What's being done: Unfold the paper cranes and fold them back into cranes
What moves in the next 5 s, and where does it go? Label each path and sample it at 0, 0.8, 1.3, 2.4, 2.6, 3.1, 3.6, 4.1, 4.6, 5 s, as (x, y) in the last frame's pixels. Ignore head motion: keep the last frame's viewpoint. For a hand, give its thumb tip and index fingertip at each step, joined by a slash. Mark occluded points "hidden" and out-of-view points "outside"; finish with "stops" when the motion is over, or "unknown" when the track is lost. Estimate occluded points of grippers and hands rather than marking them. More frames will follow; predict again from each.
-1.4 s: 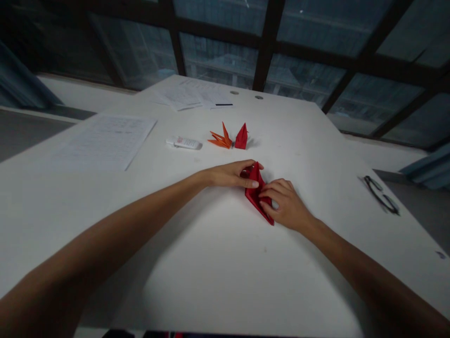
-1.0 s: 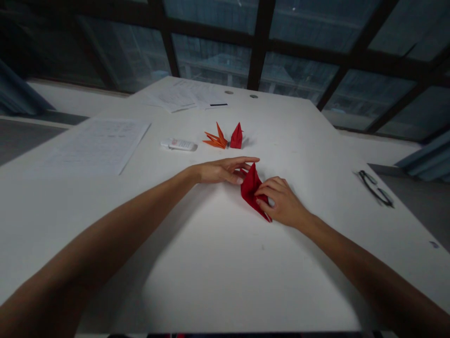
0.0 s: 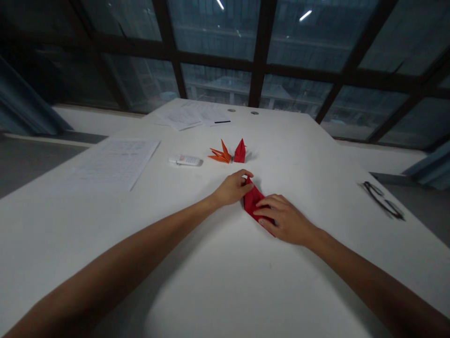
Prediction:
red origami paper crane: (255, 203) (261, 206) (269, 195) (263, 196) (263, 195) (263, 204) stops
left hand: (253, 186)/(254, 179) (259, 189)/(257, 176) (264, 190)/(258, 173) (262, 184)/(256, 183) (259, 186)/(255, 182) (258, 197)/(266, 194) (258, 213)/(264, 203) (258, 201)/(263, 201) (260, 207)/(263, 200) (256, 202)/(263, 200)
right hand: (260, 220)/(252, 215) (269, 201)/(269, 202) (278, 188)/(277, 188) (271, 195)/(273, 190) (271, 195)/(274, 197) (272, 202)/(265, 201) (265, 209)/(266, 208) (269, 208)/(264, 206) (268, 208)/(261, 204) (268, 209)/(258, 204)

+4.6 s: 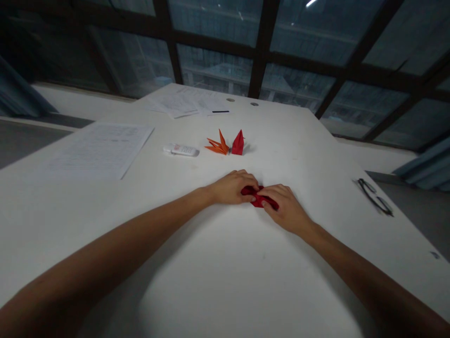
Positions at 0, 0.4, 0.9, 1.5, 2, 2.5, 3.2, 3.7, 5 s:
red origami paper crane: (258, 197) (257, 197) (258, 197) (255, 196) (255, 192) (256, 189) (259, 189) (265, 191) (261, 202)
left hand: (256, 200)/(260, 194) (252, 196)/(260, 193) (252, 195)/(260, 192) (251, 200)/(261, 194) (237, 193)/(260, 186) (245, 183)/(254, 182) (252, 175)/(252, 178) (265, 195)/(265, 173) (250, 200)/(251, 198)
right hand: (264, 202)/(257, 197) (264, 202)/(255, 197) (266, 202)/(258, 200) (263, 208)/(257, 197) (266, 202)/(259, 193) (265, 202)/(259, 193) (267, 199)/(263, 191) (269, 192)/(268, 194) (267, 199)/(266, 201)

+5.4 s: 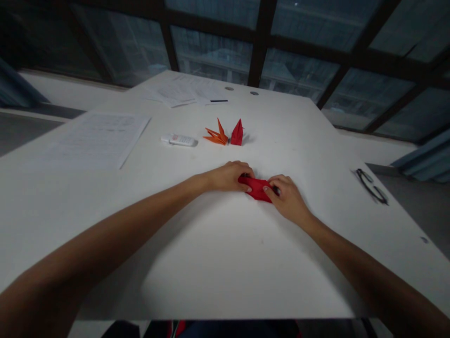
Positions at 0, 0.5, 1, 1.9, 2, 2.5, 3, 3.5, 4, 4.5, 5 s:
red origami paper crane: (258, 189) (258, 189) (255, 192) (255, 188) (258, 189) (257, 191) (257, 188) (266, 171) (266, 175) stops
left hand: (249, 190)/(253, 183) (249, 189)/(259, 180) (250, 189)/(256, 189) (251, 187)/(253, 186) (254, 192)/(256, 190) (254, 189)/(257, 190) (255, 191)/(257, 190) (258, 169)/(256, 147) (270, 180)/(265, 179) (270, 183)/(258, 175) (271, 182)/(260, 181)
right hand: (266, 187)/(267, 192) (265, 189)/(261, 184) (262, 195)/(259, 193) (261, 193)/(259, 195) (262, 193)/(261, 196) (263, 193)/(258, 194) (259, 198)/(258, 190) (275, 176)/(271, 176) (271, 178)/(267, 179) (271, 178)/(271, 173) (268, 182)/(271, 184)

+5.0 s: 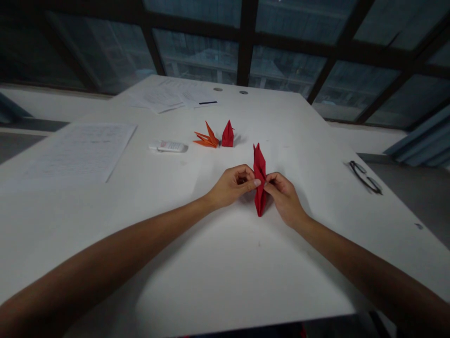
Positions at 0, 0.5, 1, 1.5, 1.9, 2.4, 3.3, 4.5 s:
left hand: (264, 184)/(253, 183) (263, 184)/(255, 185) (260, 181)/(258, 184) (258, 175)/(250, 179) (262, 182)/(258, 179) (260, 179)/(255, 176) (261, 182)/(260, 178) (259, 176)/(257, 178)

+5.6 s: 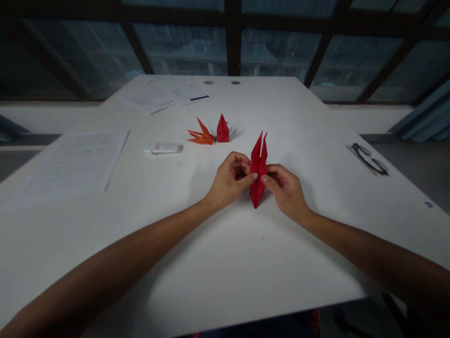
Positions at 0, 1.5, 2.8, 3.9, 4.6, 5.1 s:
red origami paper crane: (258, 173) (255, 176) (256, 175) (259, 181) (254, 181) (259, 172)
left hand: (260, 177)/(248, 166) (254, 176)/(257, 166) (257, 172)/(251, 156) (262, 178)/(254, 162) (254, 167)/(254, 166) (259, 183)/(259, 161)
right hand: (262, 176)/(260, 173) (262, 172)/(264, 173) (260, 173)/(261, 179) (264, 170)/(269, 183) (260, 179)/(264, 166) (260, 180)/(260, 170)

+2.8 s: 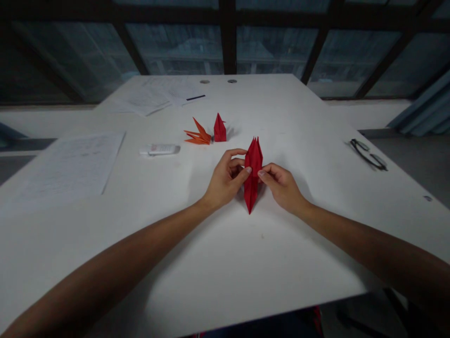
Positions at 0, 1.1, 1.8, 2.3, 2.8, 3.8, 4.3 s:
red origami paper crane: (253, 174) (256, 180) (251, 180) (256, 171) (255, 166) (256, 160) (252, 165)
left hand: (255, 171)/(248, 155) (259, 177)/(252, 161) (251, 165)/(251, 165) (256, 182)/(256, 160) (250, 173)/(255, 168) (255, 176)/(247, 156) (254, 173)/(247, 152)
right hand: (258, 172)/(259, 178) (261, 169)/(267, 181) (257, 178)/(261, 164) (258, 179)/(257, 168) (263, 175)/(257, 167) (259, 170)/(264, 168) (259, 171)/(263, 174)

